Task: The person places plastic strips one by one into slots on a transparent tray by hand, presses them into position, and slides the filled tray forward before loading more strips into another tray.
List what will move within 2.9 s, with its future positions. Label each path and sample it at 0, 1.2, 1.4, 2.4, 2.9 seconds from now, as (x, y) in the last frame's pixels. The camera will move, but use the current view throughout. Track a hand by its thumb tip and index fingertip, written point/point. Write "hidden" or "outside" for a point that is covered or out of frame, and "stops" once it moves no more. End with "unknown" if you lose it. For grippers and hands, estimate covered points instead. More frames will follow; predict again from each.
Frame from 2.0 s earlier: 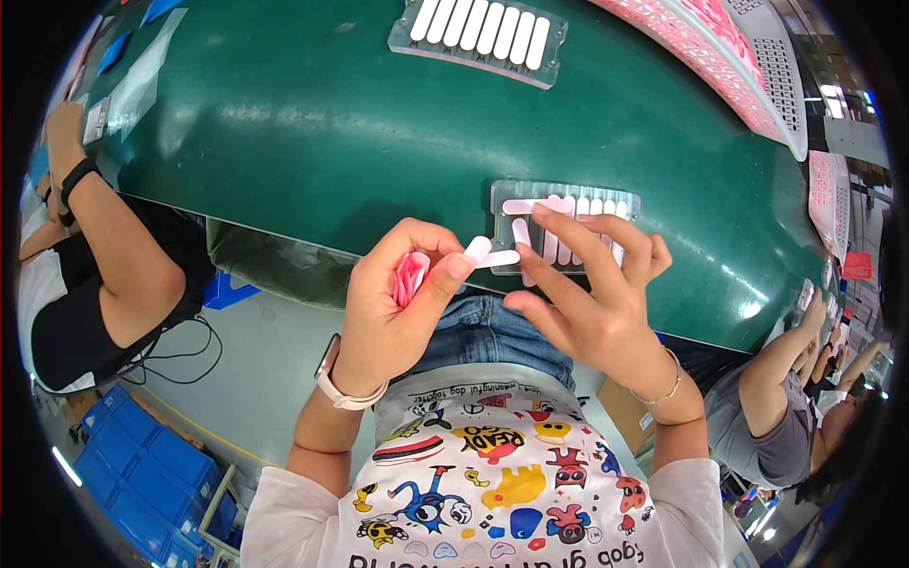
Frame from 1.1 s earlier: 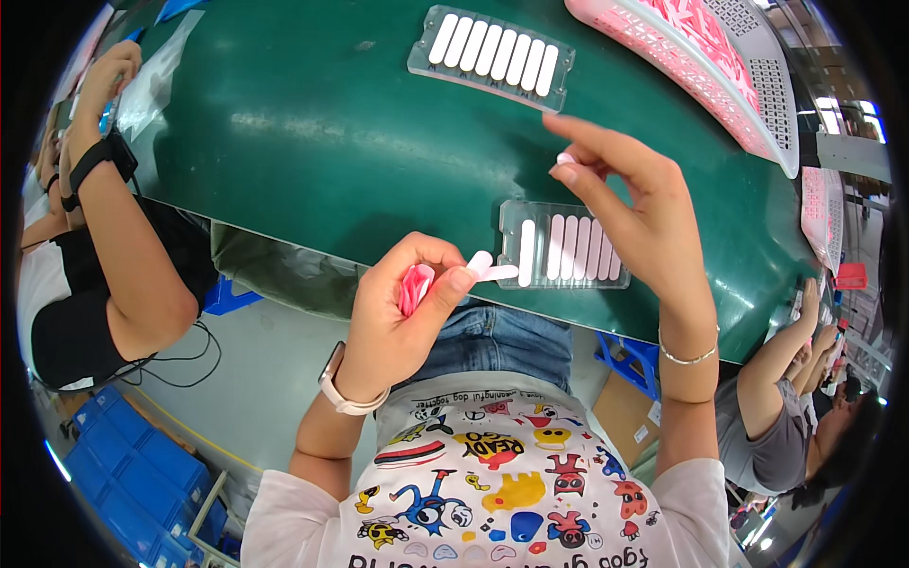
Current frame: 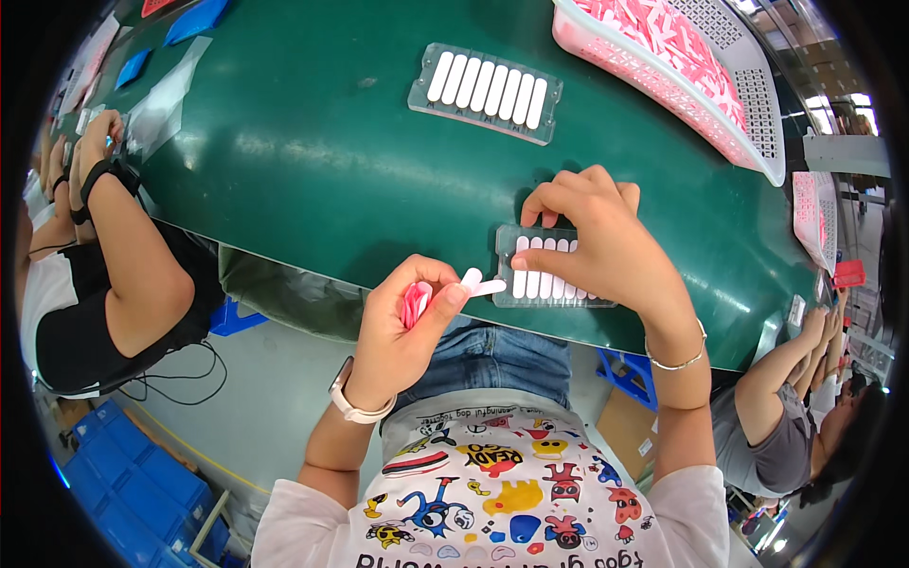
bunch of pink and white strips: (419, 302) (370, 320) (365, 322) (429, 326) (421, 319)
clear slotted tray: (557, 268) (470, 78) (454, 83) stops
pink and white plastic strip: (534, 267) (444, 72) (420, 79) stops
left hand: (459, 287)/(456, 292) (402, 303)/(407, 305) (392, 302)/(394, 307) (470, 311)/(469, 320) (469, 304)/(463, 312)
right hand: (529, 275)/(532, 220) (471, 114)/(481, 43) unknown

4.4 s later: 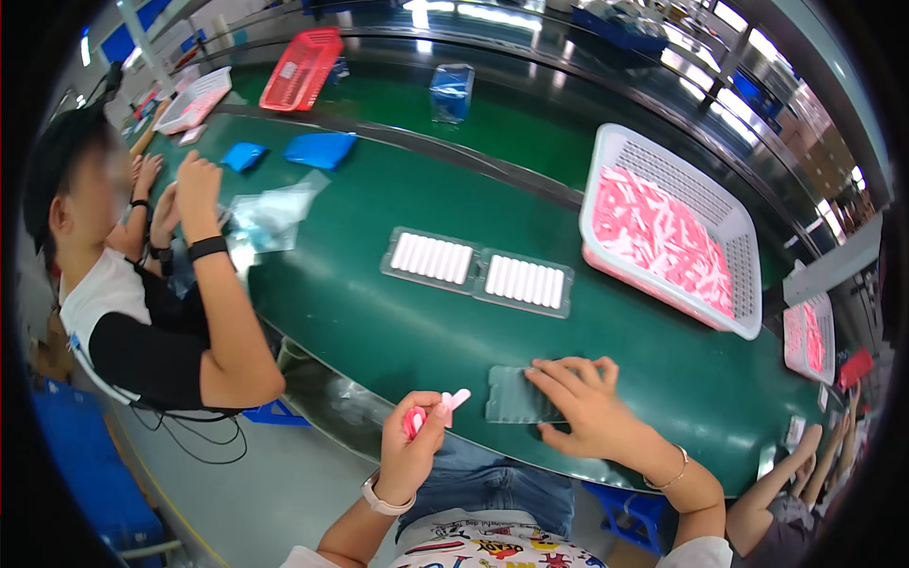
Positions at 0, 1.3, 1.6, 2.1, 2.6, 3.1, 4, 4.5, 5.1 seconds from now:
bunch of pink and white strips: (416, 420) (530, 430) (518, 422) (512, 420) (522, 449) (519, 445) (526, 427) (536, 434) (530, 429)
clear slotted tray: (528, 395) (564, 397) stops
pink and white plastic strip: hidden (622, 391) (594, 402) (588, 404) (591, 391) stops
pink and white plastic strip: hidden (587, 427) (574, 414) (569, 411) (580, 409) (595, 416) (605, 385) (601, 383) (594, 381)
pink and white plastic strip: hidden hidden hidden hidden hidden hidden hidden (565, 426) (577, 440)
left hand: (441, 405)/(447, 407) (561, 430)/(560, 434) (545, 419)/(550, 423) (543, 417)/(546, 418) (549, 430)/(549, 419) (560, 440)/(555, 431) (544, 413)/(555, 400) (553, 432)/(562, 412) (551, 427)/(562, 422)
right hand: (547, 432)/(534, 379) (627, 388)/(625, 380) (596, 398)/(600, 377) (592, 397)/(596, 376) (584, 450)/(585, 423) (593, 435)/(599, 414) (607, 395)/(616, 366) (568, 433)/(572, 426) (579, 449)/(583, 445)

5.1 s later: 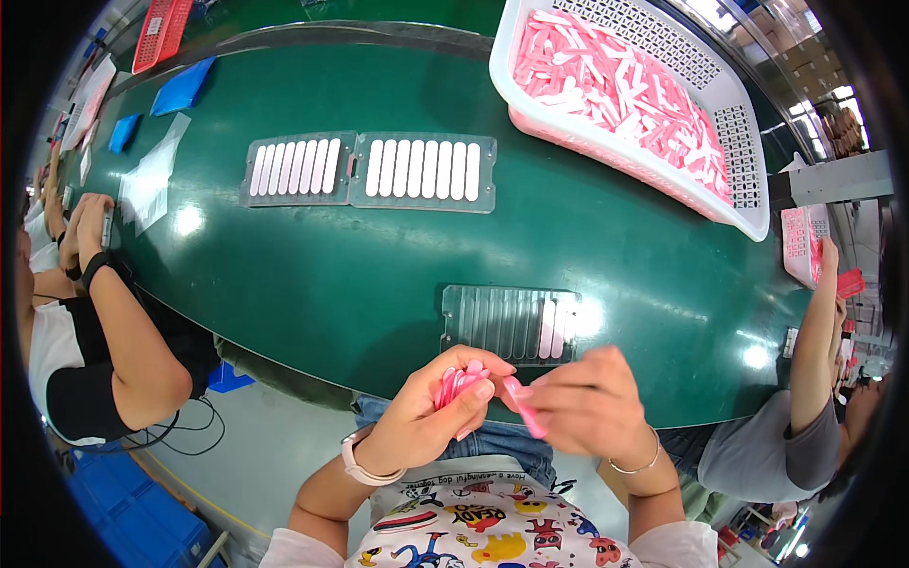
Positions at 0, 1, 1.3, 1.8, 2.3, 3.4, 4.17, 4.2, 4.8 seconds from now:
bunch of pink and white strips: (460, 385) (481, 407) (453, 386) (457, 385) (471, 387) (454, 380) (459, 401) (459, 401) (451, 393)
pink and white plastic strip: (524, 406) (545, 346) (551, 325) (551, 325) (551, 325) hidden hidden hidden hidden
pink and white plastic strip: hidden (500, 394) (526, 350) (523, 322) (517, 334) stops
pink and white plastic strip: hidden hidden hidden hidden hidden hidden (484, 393) (487, 391) (505, 340)
left hand: (488, 381)/(506, 369) (517, 426)/(527, 397) (480, 382)/(508, 379) (466, 373)/(495, 353) (492, 393)/(499, 368) (479, 384)/(482, 367) (481, 410)/(502, 398) (483, 411)/(504, 400) (471, 401)/(474, 386)
right hand: (532, 407)/(536, 408) (512, 392)/(500, 380) (559, 354)/(556, 344) (534, 314)/(533, 292) (509, 362)/(511, 340) (514, 315)/(518, 294) (509, 386)/(496, 370) (513, 386)/(499, 370) (531, 319)/(537, 314)

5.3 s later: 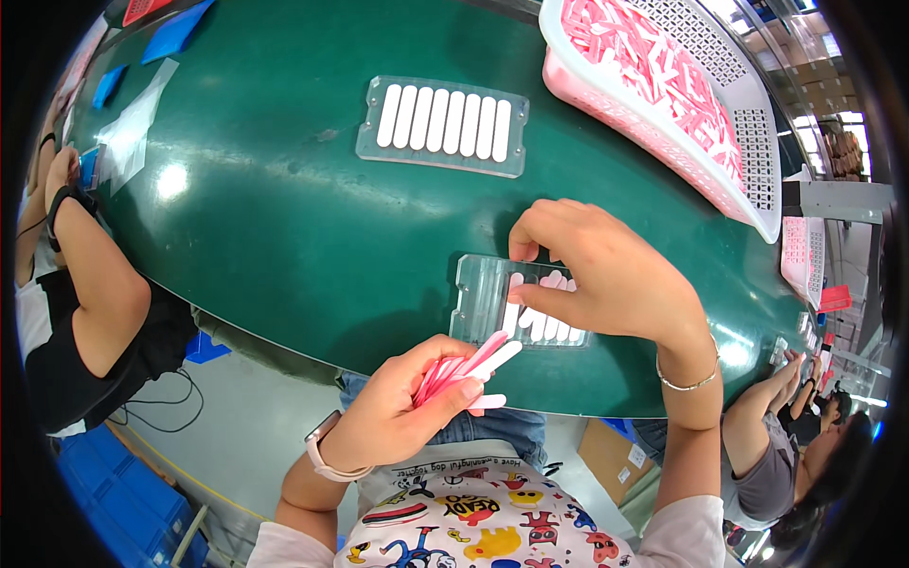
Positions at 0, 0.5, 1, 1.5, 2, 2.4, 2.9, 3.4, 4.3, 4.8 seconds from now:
bunch of pink and white strips: (460, 375) (466, 374) (465, 380) (446, 387) (441, 383) (429, 399) (397, 389) (381, 385) (333, 356) (200, 224)
left hand: (481, 382)/(485, 366) (483, 382)/(489, 363) (486, 390)/(492, 369) (479, 393)/(484, 381) (473, 385)/(477, 376) (458, 408)/(464, 391) (423, 385)/(427, 373) (408, 380)/(414, 372) (351, 349)/(360, 345) (204, 205)/(209, 174)
right hand: (526, 293)/(532, 257) (528, 313)/(519, 264) (529, 325)/(509, 304) (533, 290)/(531, 286) (520, 281)/(546, 259) (509, 285)/(507, 251) (491, 378)/(486, 366) (478, 458)/(456, 449) (511, 294)/(510, 281) (486, 271)/(486, 262)

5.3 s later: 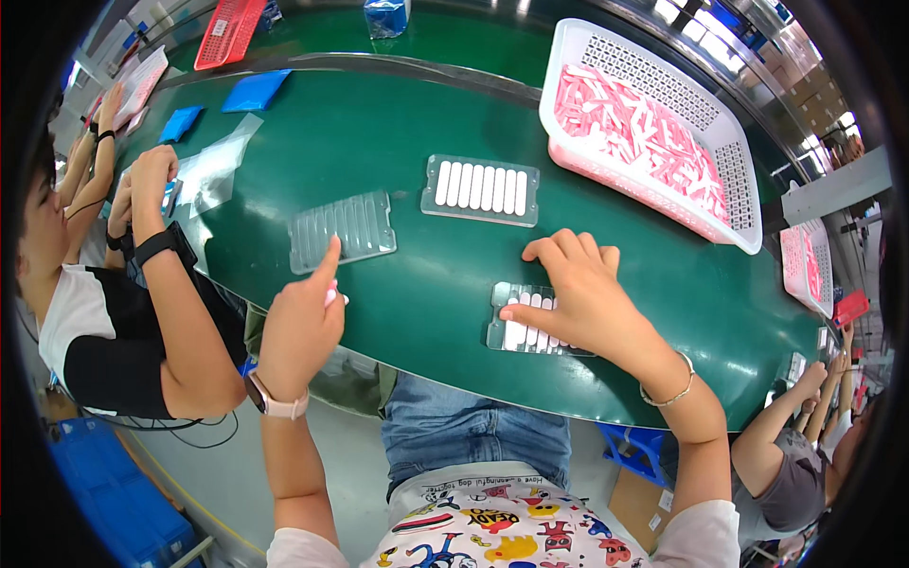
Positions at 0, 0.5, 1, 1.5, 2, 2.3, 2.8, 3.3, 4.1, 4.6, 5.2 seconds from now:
bunch of pink and white strips: (332, 294) (376, 352) (401, 369) (456, 374) (463, 333) (512, 349) (510, 370) (501, 369) (482, 369) (486, 374) (464, 370)
clear slotted tray: (545, 319) (543, 322) (569, 311) (535, 207) (507, 207) stops
clear slotted tray: (342, 231) (404, 281) (436, 299) (491, 305) (521, 308) stops
pink and white plastic strip: (523, 321) (523, 321) (552, 308) (517, 202) (481, 203) stops
pink and white plastic strip: (511, 325) (511, 319) (541, 304) (506, 199) (470, 202) stops
pink and white plastic strip: hidden hidden hidden hidden hidden (524, 336) (580, 316) (562, 309) stops
pink and white plastic strip: hidden hidden hidden hidden hidden hidden hidden hidden hidden (515, 366) (542, 315)
left hand: (331, 290)/(334, 241) (379, 351)/(400, 297) (404, 371)/(437, 315) (458, 372)/(492, 320) (472, 326)/(505, 306) (510, 334)/(554, 316) (524, 360)/(541, 330) (522, 372)/(528, 366) (506, 367)/(506, 370) (515, 379)/(503, 381) (499, 366)/(502, 370)
right hand: (514, 311)/(534, 263) (524, 380)/(526, 285) (563, 351)/(559, 290) (537, 238)/(533, 177) (556, 362)/(553, 345) (550, 371)/(550, 345) (595, 303)/(597, 295) (565, 308)/(569, 284) (562, 353)/(561, 344) (544, 367)/(555, 336) (547, 356)/(552, 343)

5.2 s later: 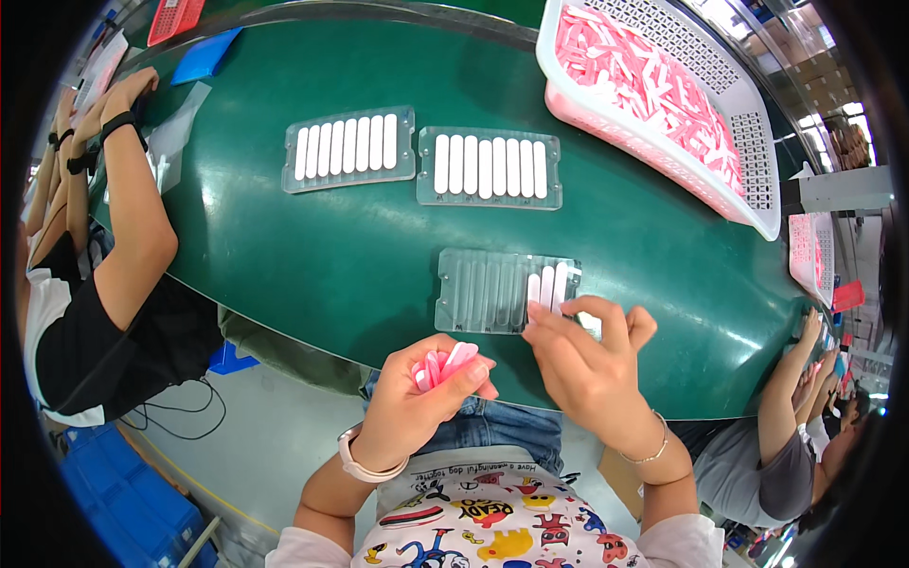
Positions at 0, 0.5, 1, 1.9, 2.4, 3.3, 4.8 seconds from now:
bunch of pink and white strips: (440, 368) (441, 368) (459, 380) (481, 425) (480, 423) (560, 396) (512, 566)
pink and white plastic strip: hidden hidden (500, 356) (517, 296) stops
pink and white plastic strip: hidden hidden hidden (517, 436) (519, 417) hidden (532, 271)
left hand: (481, 364)/(484, 366) (467, 360)/(491, 355) (489, 378)/(510, 364) (485, 415)/(505, 414) (474, 409)/(501, 394) (534, 429)/(553, 401) (490, 536)/(524, 532)
right hand: (537, 346)/(544, 333) (509, 371)/(516, 343) (525, 352)/(521, 345) (533, 358)/(528, 341) (519, 430)/(524, 418) (426, 501)/(416, 455) (548, 302)/(543, 290)

